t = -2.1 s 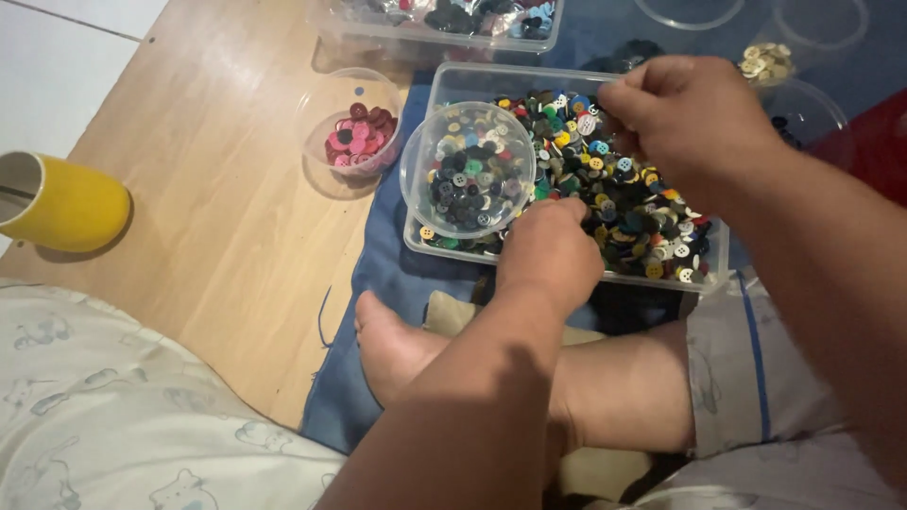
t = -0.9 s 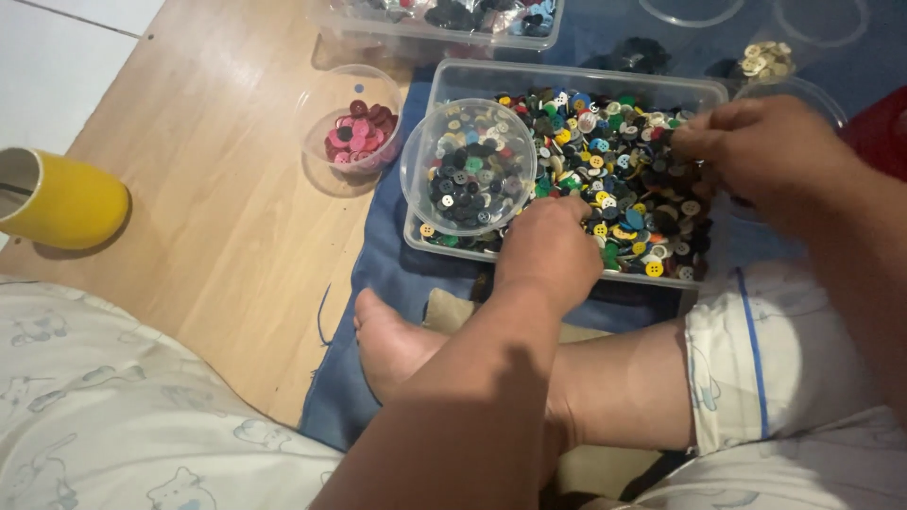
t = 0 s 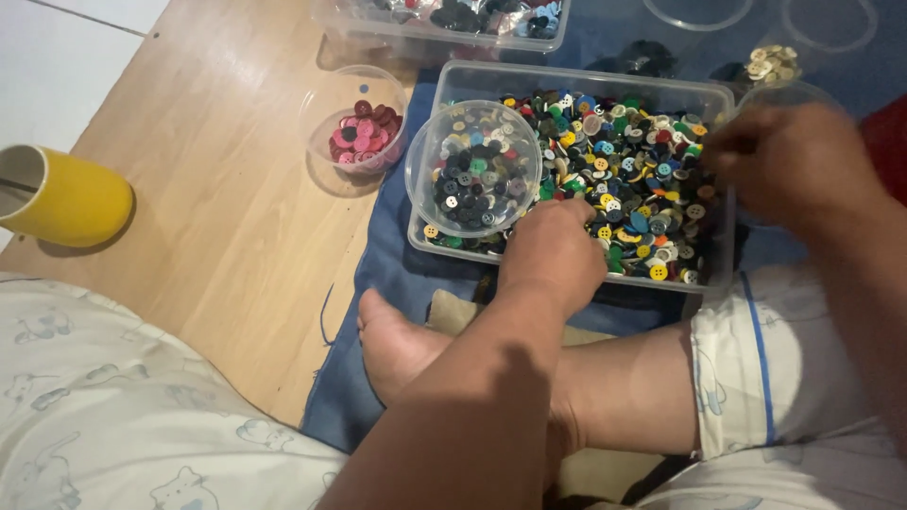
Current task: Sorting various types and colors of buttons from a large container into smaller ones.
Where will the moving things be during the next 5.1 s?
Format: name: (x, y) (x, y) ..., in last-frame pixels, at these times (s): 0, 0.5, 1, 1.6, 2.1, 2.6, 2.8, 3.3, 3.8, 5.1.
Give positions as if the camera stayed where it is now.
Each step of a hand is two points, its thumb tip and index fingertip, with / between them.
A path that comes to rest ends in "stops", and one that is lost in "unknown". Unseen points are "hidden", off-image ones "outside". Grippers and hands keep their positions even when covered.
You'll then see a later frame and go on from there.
left hand: (582, 251)/(590, 224) (577, 250)/(588, 222) (578, 251)/(588, 220) (580, 253)/(587, 224) (579, 253)/(587, 227) (578, 249)/(582, 241) (575, 252)/(586, 230) stops
right hand: (712, 169)/(715, 152) (702, 187)/(692, 152) (699, 146)/(690, 137) (714, 129)/(736, 112) (700, 134)/(704, 112) (591, 150)/(577, 127) (677, 154)/(675, 131) (642, 137)/(628, 144) (644, 132)/(645, 117) (655, 142)/(640, 142)

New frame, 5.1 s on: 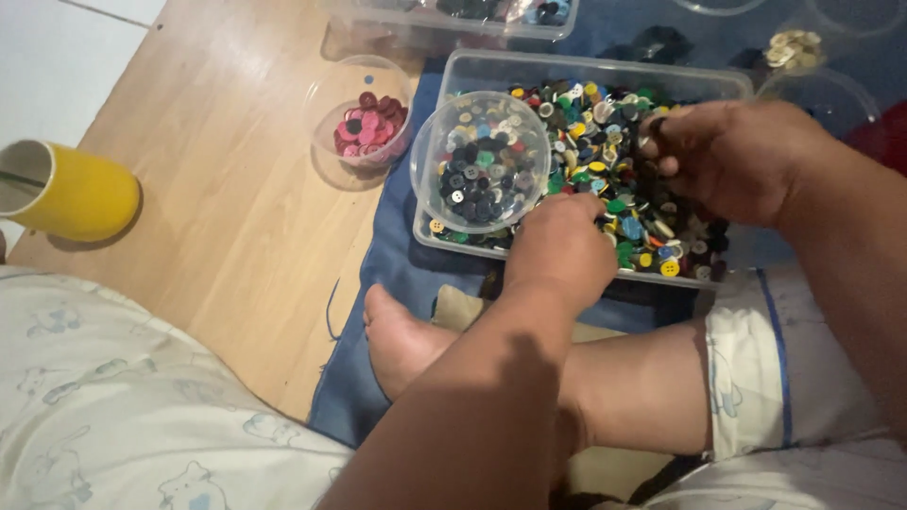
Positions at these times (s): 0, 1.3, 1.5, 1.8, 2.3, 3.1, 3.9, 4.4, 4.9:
small grey button: hidden hidden hidden hidden hidden hidden hidden (629, 116) (529, 132)
right hand: (670, 132)/(654, 131) (817, 110)/(819, 83) (690, 127)/(685, 109) (649, 142)/(651, 119) (657, 120)/(654, 130) (594, 140)/(582, 126) (636, 146)/(643, 130) (640, 119)/(643, 123) (535, 142)/(548, 146)

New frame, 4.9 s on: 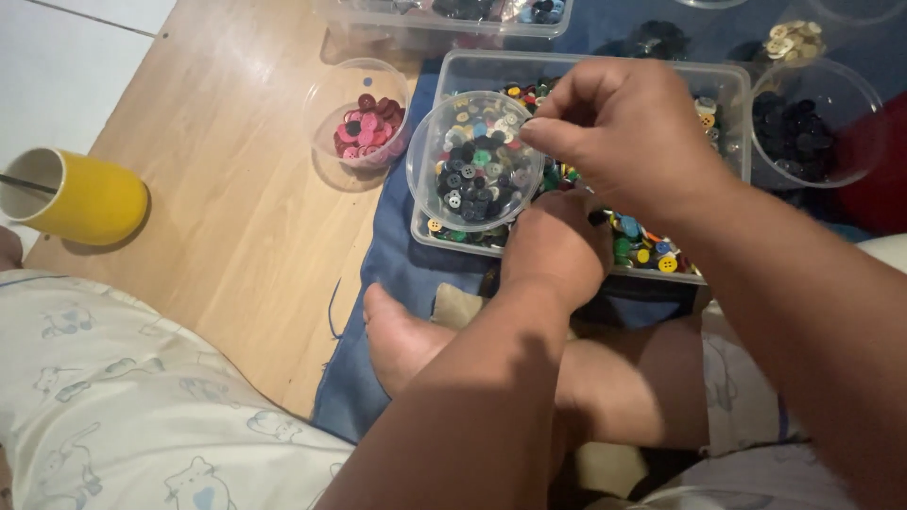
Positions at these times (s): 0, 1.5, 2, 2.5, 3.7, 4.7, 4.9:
left hand: (593, 233)/(600, 218) (601, 233)/(595, 209) (609, 232)/(605, 205) (615, 232)/(608, 210) (624, 239)/(614, 212) stops
right hand: (532, 136)/(545, 140) (678, 228)/(656, 208) (666, 210)/(646, 180) (654, 224)/(631, 219) (679, 213)/(645, 198) (671, 144)/(664, 141) (657, 166)/(651, 147)

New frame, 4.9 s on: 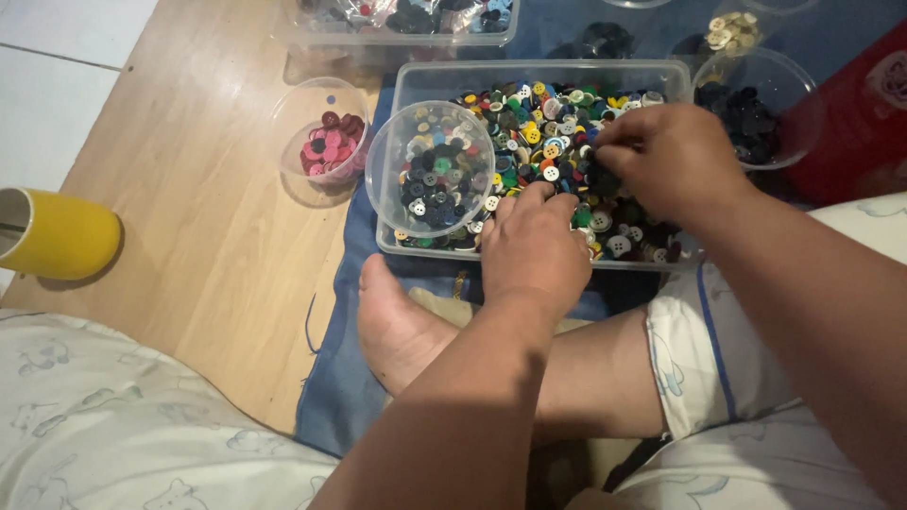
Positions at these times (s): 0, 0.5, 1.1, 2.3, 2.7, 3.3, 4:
small dark button: (591, 149) (620, 120) (638, 117) hidden hidden hidden hidden
left hand: (573, 240)/(570, 208) (574, 240)/(573, 211) (578, 241)/(574, 209) (586, 237)/(584, 206) (610, 239)/(587, 205) (620, 248)/(586, 208) (625, 243)/(589, 209)
right hand: (606, 165)/(600, 147) (632, 119)/(622, 131) (642, 116)/(640, 118) (654, 213)/(639, 195) (670, 219)/(649, 206) (665, 223)/(644, 216) (668, 224)/(645, 221)

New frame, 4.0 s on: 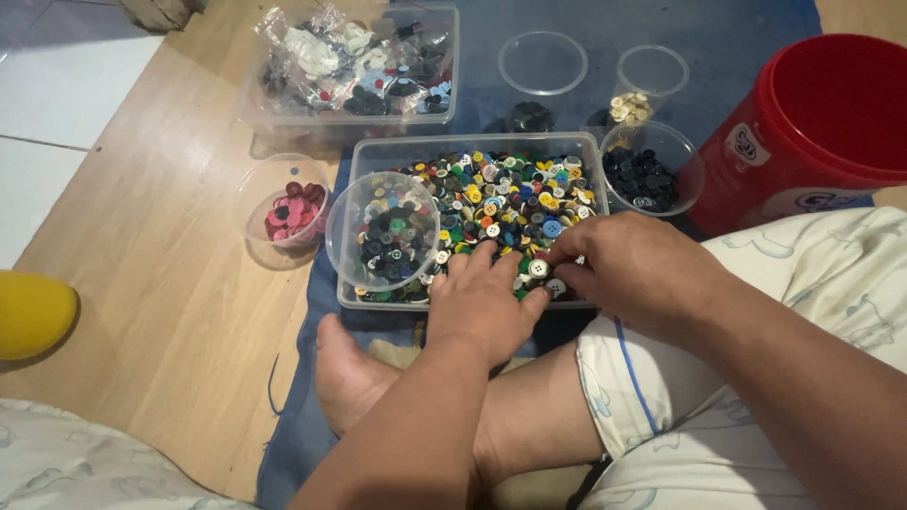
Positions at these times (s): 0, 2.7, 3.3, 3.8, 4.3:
left hand: (542, 286)/(513, 257) (548, 285)/(516, 255) (528, 276)/(521, 247) (519, 269)/(509, 246) (505, 262)/(510, 250)
right hand: (572, 269)/(555, 267) (822, 82)/(783, 80) (548, 256)/(532, 224) (554, 224)/(531, 200) (564, 216)/(539, 206)

